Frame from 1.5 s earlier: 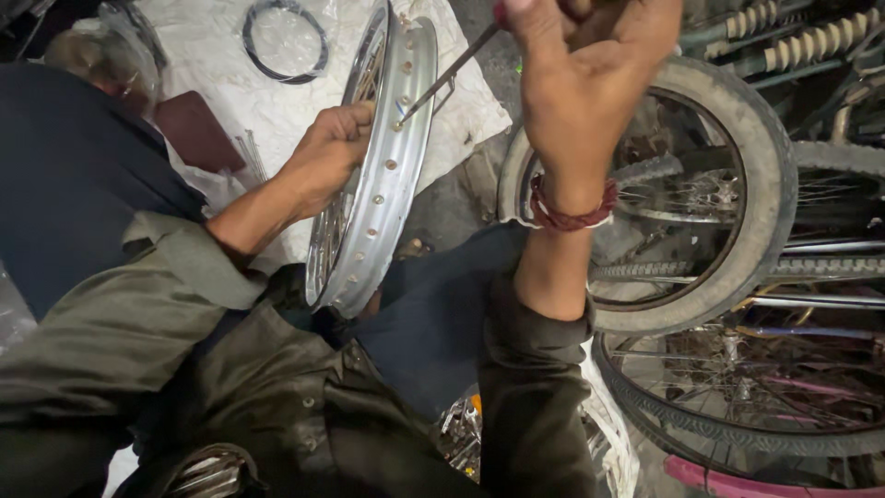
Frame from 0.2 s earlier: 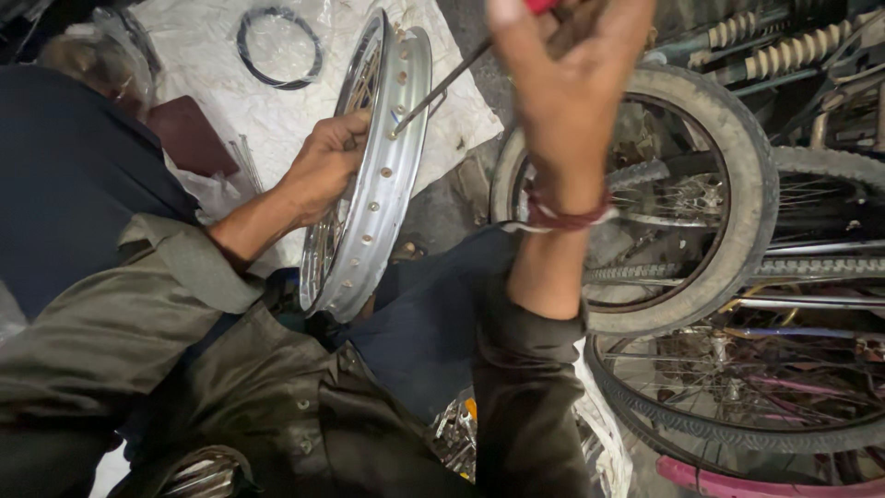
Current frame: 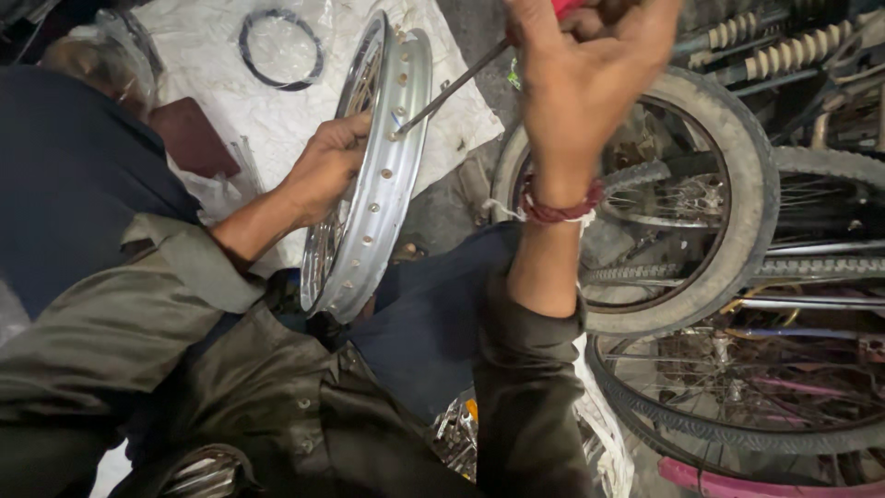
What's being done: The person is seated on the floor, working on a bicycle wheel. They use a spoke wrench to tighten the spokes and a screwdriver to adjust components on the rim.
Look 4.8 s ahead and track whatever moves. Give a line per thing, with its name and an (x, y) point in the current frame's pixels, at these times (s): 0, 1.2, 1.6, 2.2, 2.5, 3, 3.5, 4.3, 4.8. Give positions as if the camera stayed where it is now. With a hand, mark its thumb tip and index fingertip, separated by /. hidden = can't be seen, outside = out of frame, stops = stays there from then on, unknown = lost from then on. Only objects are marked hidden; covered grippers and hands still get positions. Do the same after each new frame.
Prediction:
red-handled screwdriver: (501, 47) (479, 41) (486, 44) (508, 52) (500, 51) (491, 46) (500, 48) (490, 53) (449, 41)
left hand: (383, 156)/(404, 126) (387, 156)/(403, 143) (389, 158)/(405, 145) (391, 157)/(405, 146) (389, 158)/(401, 148) (390, 159)/(402, 155) (384, 160)/(398, 151) (404, 145)/(407, 126) (406, 137)/(417, 126)
right hand: outside (494, 11)/outside (507, 3)/outside (531, 3)/outside (526, 4)/outside outside outside (509, 6)/outside (415, 35)/(441, 21)

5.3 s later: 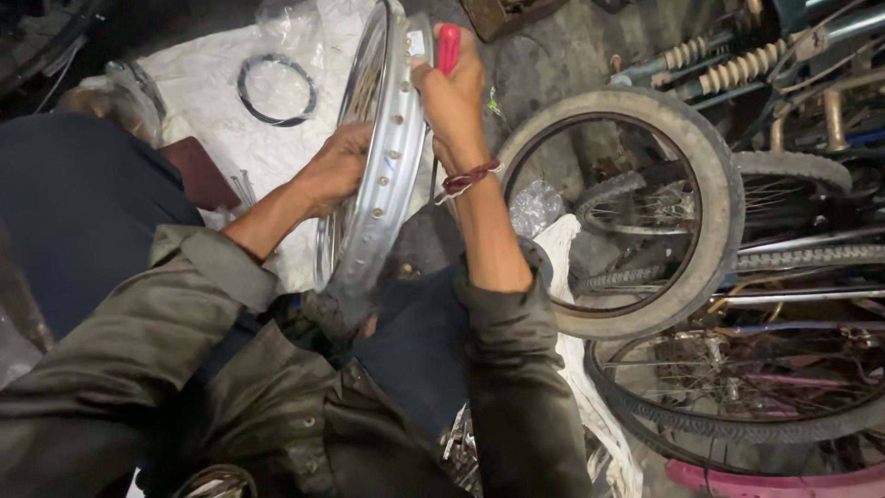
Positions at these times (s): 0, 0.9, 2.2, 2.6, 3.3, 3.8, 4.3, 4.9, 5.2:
silver spoked wheel rim: (373, 141) (377, 111) (385, 111) (384, 112) (381, 116) (372, 133) (368, 133) (381, 116) (379, 114)
red-handled screwdriver: (445, 66) (439, 50) (439, 46) (439, 45) (435, 46) (429, 53) (427, 49) (441, 36) (438, 37)
left hand: (395, 163)/(407, 155) (419, 168)/(440, 147) (421, 162)/(436, 149) (419, 158)/(431, 151) (415, 163)/(430, 152) (402, 175)/(418, 157) (403, 179)/(418, 161) (417, 168)/(434, 155) (419, 172)/(434, 159)
right hand: (422, 69)/(435, 38) (419, 53)/(433, 31) (424, 48)/(434, 27) (425, 48)/(432, 30) (420, 49)/(428, 28) (418, 60)/(421, 35) (415, 54)/(419, 31) (428, 44)/(432, 23) (425, 44)/(429, 24)

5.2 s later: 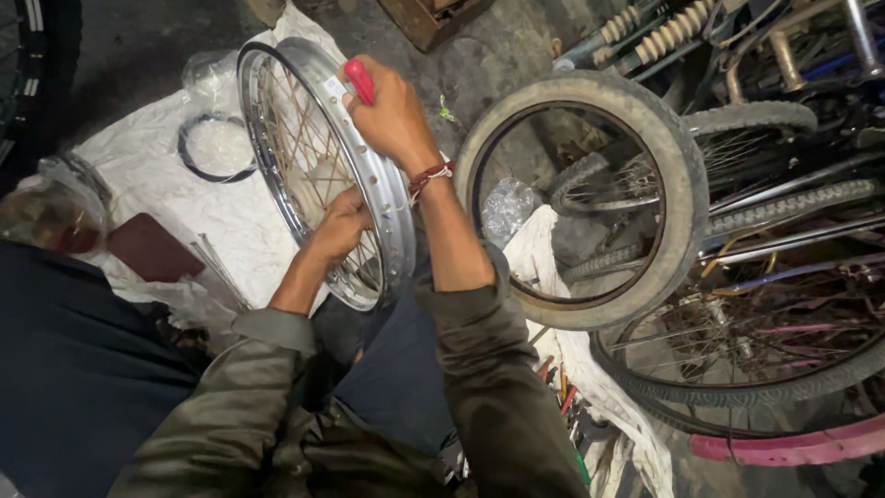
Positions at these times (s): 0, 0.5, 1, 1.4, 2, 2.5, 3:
left hand: (384, 212)/(395, 194) (380, 210)/(391, 193) (356, 186)/(343, 172) (354, 190)/(344, 165) (346, 188)/(339, 146) (345, 189)/(338, 138) (344, 184)/(347, 145)

